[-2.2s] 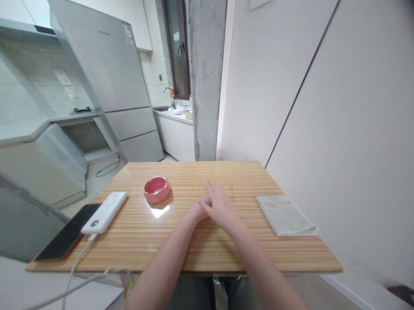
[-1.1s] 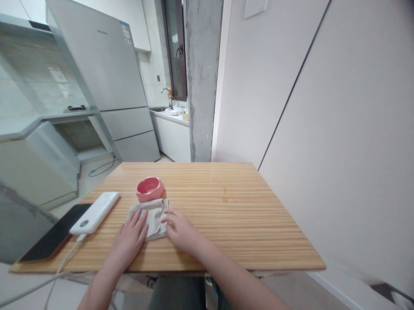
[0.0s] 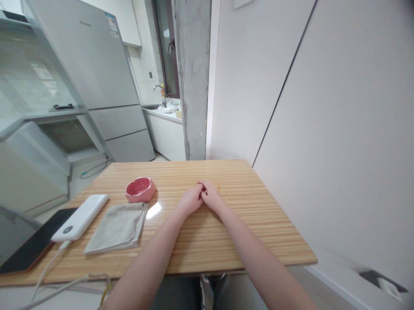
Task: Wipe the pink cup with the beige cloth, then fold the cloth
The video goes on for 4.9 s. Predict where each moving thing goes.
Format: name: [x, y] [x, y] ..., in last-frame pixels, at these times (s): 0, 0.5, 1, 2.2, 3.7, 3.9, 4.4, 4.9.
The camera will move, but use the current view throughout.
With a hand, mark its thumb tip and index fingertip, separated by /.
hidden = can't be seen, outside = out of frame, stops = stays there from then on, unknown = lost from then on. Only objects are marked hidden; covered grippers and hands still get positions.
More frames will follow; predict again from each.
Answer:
pink cup: [140, 190] [140, 190] [140, 190] [201, 193] [210, 204] [210, 204] [210, 204] [194, 190]
beige cloth: [119, 227] [119, 227] [119, 227] [119, 227] [192, 206] [198, 193] [211, 186] [201, 195]
left hand: [202, 196]/[206, 192] [205, 197]/[209, 193] [195, 191]/[200, 183] [209, 208]/[207, 204] [199, 188]/[193, 189] [202, 177]/[201, 173] [194, 172]/[194, 170] [193, 191]/[199, 187]
right hand: [203, 192]/[197, 185] [203, 192]/[200, 192] [204, 188]/[200, 187] [206, 183]/[202, 181] [211, 178]/[203, 171] [209, 186]/[201, 182] [221, 175]/[219, 171] [195, 208]/[196, 204]

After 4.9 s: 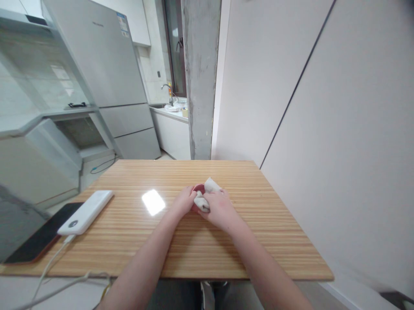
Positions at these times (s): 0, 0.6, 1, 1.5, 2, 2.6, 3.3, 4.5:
pink cup: [199, 191] [194, 179] [190, 182] [191, 181] [191, 179] [195, 178] [193, 179] [198, 179]
beige cloth: [206, 196] [205, 187] [200, 191] [199, 191] [200, 190] [204, 187] [202, 189] [205, 191]
left hand: [197, 191]/[203, 188] [198, 183]/[192, 178] [194, 182]/[189, 178] [192, 184]/[188, 173] [194, 182]/[186, 173] [198, 183]/[185, 173] [195, 182]/[189, 176] [198, 187]/[187, 170]
right hand: [198, 210]/[200, 206] [199, 196]/[196, 194] [196, 201]/[195, 198] [197, 197]/[195, 197] [198, 196]/[195, 194] [199, 194]/[196, 192] [200, 196]/[196, 193] [199, 195]/[195, 190]

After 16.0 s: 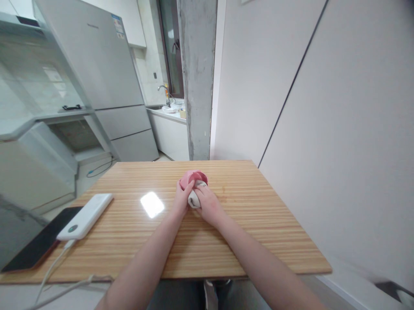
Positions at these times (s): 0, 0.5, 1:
pink cup: [193, 179] [199, 186] [203, 190]
beige cloth: [195, 195] [215, 183] [217, 182]
left hand: [194, 180]/[188, 178] [193, 180]/[198, 178] [198, 182]/[203, 180]
right hand: [194, 203]/[189, 191] [212, 181]/[208, 179] [214, 180]/[210, 178]

